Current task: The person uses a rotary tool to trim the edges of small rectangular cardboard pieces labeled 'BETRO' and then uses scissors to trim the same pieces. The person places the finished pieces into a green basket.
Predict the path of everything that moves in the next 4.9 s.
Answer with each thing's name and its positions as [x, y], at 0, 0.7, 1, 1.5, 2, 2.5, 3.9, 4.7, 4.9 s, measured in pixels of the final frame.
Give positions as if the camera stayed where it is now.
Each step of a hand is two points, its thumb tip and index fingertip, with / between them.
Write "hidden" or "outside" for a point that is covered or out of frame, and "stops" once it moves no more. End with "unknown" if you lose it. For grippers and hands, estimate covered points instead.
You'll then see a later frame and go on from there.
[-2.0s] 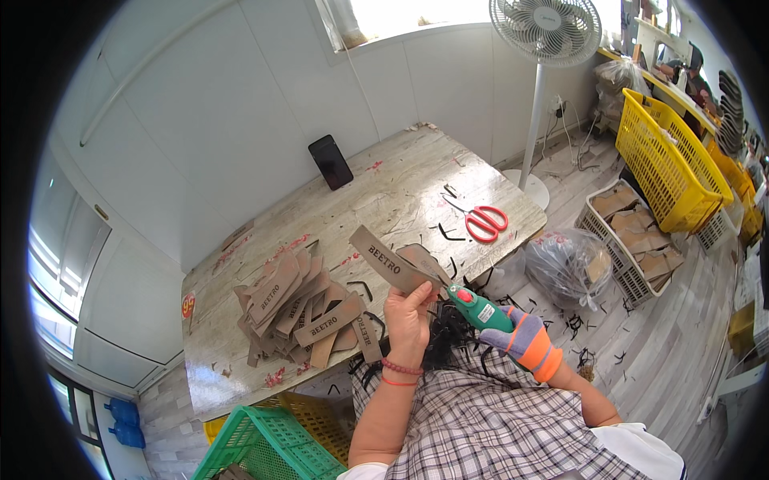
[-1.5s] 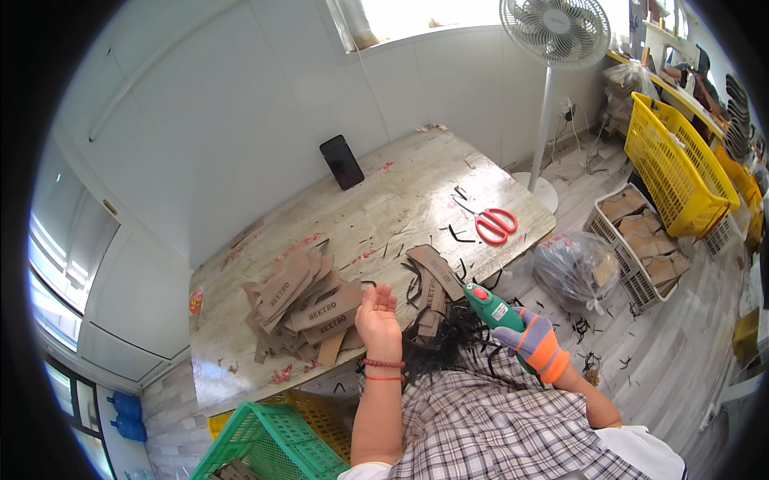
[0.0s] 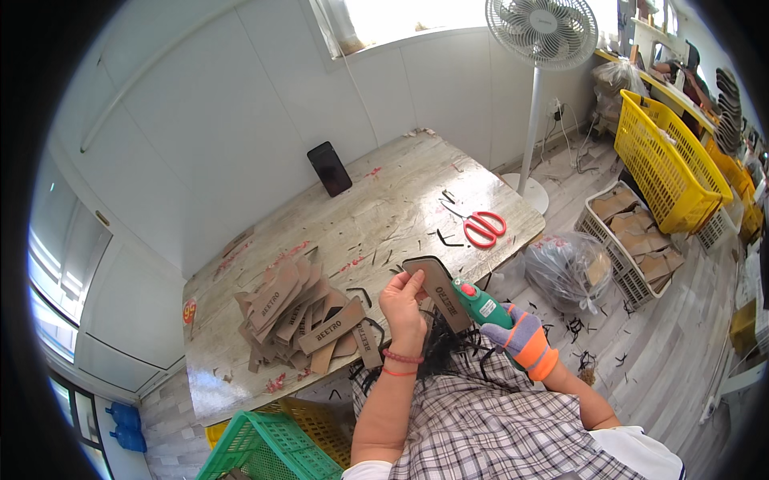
brown BEETRO piece: [440, 293] [428, 300] [429, 296] [434, 304] [391, 275] [385, 284] [403, 280] hidden hidden
brown BEETRO piece: [420, 296] [420, 296] [420, 296] [420, 296] [420, 296] [420, 296] [420, 296] [434, 279] [437, 276]
left hand: [420, 271]/[419, 271] [421, 275]/[424, 271] [422, 277]/[426, 274] [434, 288]/[437, 287] [377, 253]/[375, 255] [416, 289]/[417, 287] [434, 304]/[435, 303] [422, 281]/[407, 272] [417, 275]/[408, 269]

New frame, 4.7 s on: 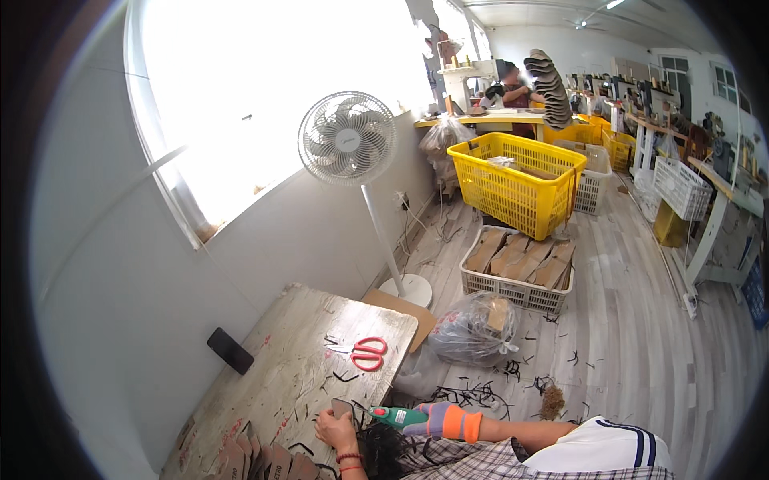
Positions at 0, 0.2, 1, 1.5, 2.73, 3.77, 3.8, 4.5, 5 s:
brown BEETRO piece: [344, 413] [344, 410] [339, 427] [341, 428] [344, 426] [336, 434] [336, 434] [297, 479] [297, 479]
brown BEETRO piece: hidden hidden hidden hidden hidden [353, 453] [353, 453] [345, 418] [337, 423]
left hand: [348, 414]/[331, 412] [340, 411]/[330, 410] [320, 418]/[321, 419] [328, 417]/[328, 420] [339, 417]/[338, 413] [339, 422]/[338, 420] [339, 422]/[337, 421] [351, 420]/[337, 424] [319, 413]/[316, 412]

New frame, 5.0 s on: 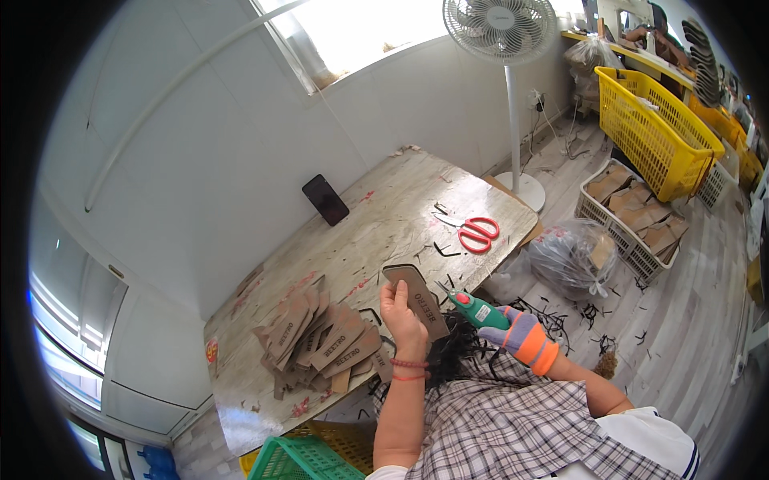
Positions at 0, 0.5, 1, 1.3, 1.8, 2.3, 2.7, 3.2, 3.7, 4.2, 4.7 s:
brown BEETRO piece: [418, 300] [441, 302] [440, 312] [428, 301] [436, 311] [415, 310] [398, 308] [357, 349] stops
brown BEETRO piece: hidden hidden hidden hidden hidden [424, 331] [424, 331] [424, 331] [425, 302] [417, 305] [436, 304]
left hand: [403, 283]/[400, 282] [421, 285]/[419, 286] [428, 291]/[430, 291] [418, 288]/[422, 285] [433, 300]/[435, 299] [423, 298]/[422, 295] [419, 302]/[417, 302] [401, 310]/[388, 307] [428, 307]/[415, 299] [399, 292]/[399, 291] [422, 291]/[418, 292]

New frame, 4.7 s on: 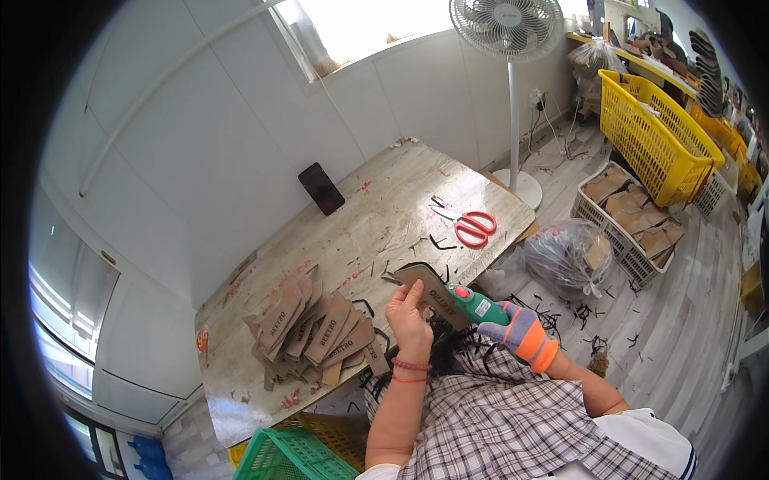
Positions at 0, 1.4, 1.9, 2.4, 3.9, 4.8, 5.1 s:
brown BEETRO piece: [435, 296] [434, 306] [425, 309] [337, 316] [329, 329] stops
brown BEETRO piece: hidden hidden [421, 321] [421, 321] [444, 303] [426, 302] [429, 306]
left hand: [418, 283]/[414, 284] [429, 295]/[429, 296] [425, 301]/[422, 298] [356, 302]/[349, 300] [427, 288]/[426, 289] [417, 295]/[418, 294] [421, 298]/[420, 297]

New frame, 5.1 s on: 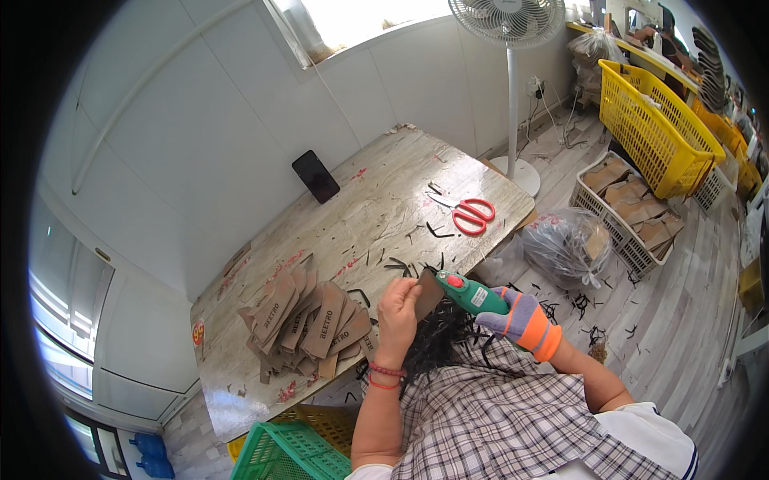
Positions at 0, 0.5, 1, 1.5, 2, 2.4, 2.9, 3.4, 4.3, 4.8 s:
green electric cutter: [473, 295] [480, 291] [484, 300] [476, 305] [478, 307] [473, 307] [471, 312] [466, 318] stops
brown BEETRO piece: [425, 296] [402, 285] [407, 277] [383, 278] [383, 270] [342, 307] [315, 321] [315, 321] hidden hidden
left hand: [417, 288]/[416, 286] [394, 276]/[394, 277] [410, 288]/[410, 286] [410, 284]/[405, 281] [414, 286]/[410, 282] [372, 308]/[371, 305] [348, 326]/[351, 324] [377, 336]/[331, 315] [355, 356]/[346, 330] [352, 349]/[348, 322]
right hand: [476, 321]/[481, 301] [481, 318]/[485, 300] [486, 324]/[492, 310] [479, 329]/[486, 311] [481, 332]/[488, 312] [476, 331]/[483, 312] [478, 332]/[483, 318] [472, 338]/[478, 321] [469, 342]/[477, 325] [467, 344]/[476, 326]

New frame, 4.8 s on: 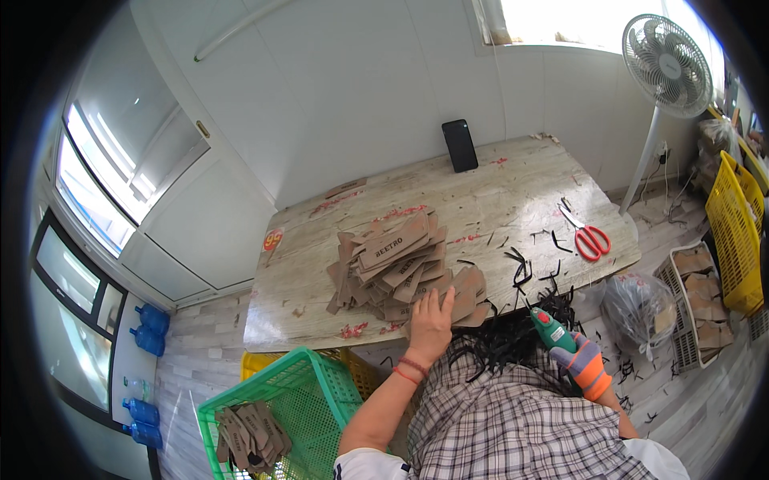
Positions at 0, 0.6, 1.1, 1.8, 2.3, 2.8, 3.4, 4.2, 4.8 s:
green electric cutter: [554, 331] [557, 332] [561, 333] [567, 330] [564, 331] [568, 331] [571, 329] [562, 333] [562, 335]
thick bunch of brown pieces: [454, 299] [484, 278] [443, 240] [258, 360] [335, 448] [361, 434] [361, 434] [361, 434] hidden
small bunch of brown pieces: hidden hidden [474, 274] [474, 274] [474, 274] [478, 268] [443, 296] [324, 430] hidden
left hand: [441, 316]/[453, 288] [474, 298]/[482, 266] [445, 262]/[435, 244] [273, 385]/[245, 362] [341, 439]/[325, 425] [471, 299]/[456, 264] [402, 314]/[412, 282] [325, 400]/[310, 396] [409, 279]/[389, 228]
right hand: [551, 353]/[560, 341] [554, 353]/[563, 341] [558, 352]/[566, 341] [566, 349]/[571, 340] [562, 350]/[569, 341] [565, 352]/[573, 340] [569, 350]/[573, 344] [562, 352]/[568, 346] [560, 355]/[568, 345]

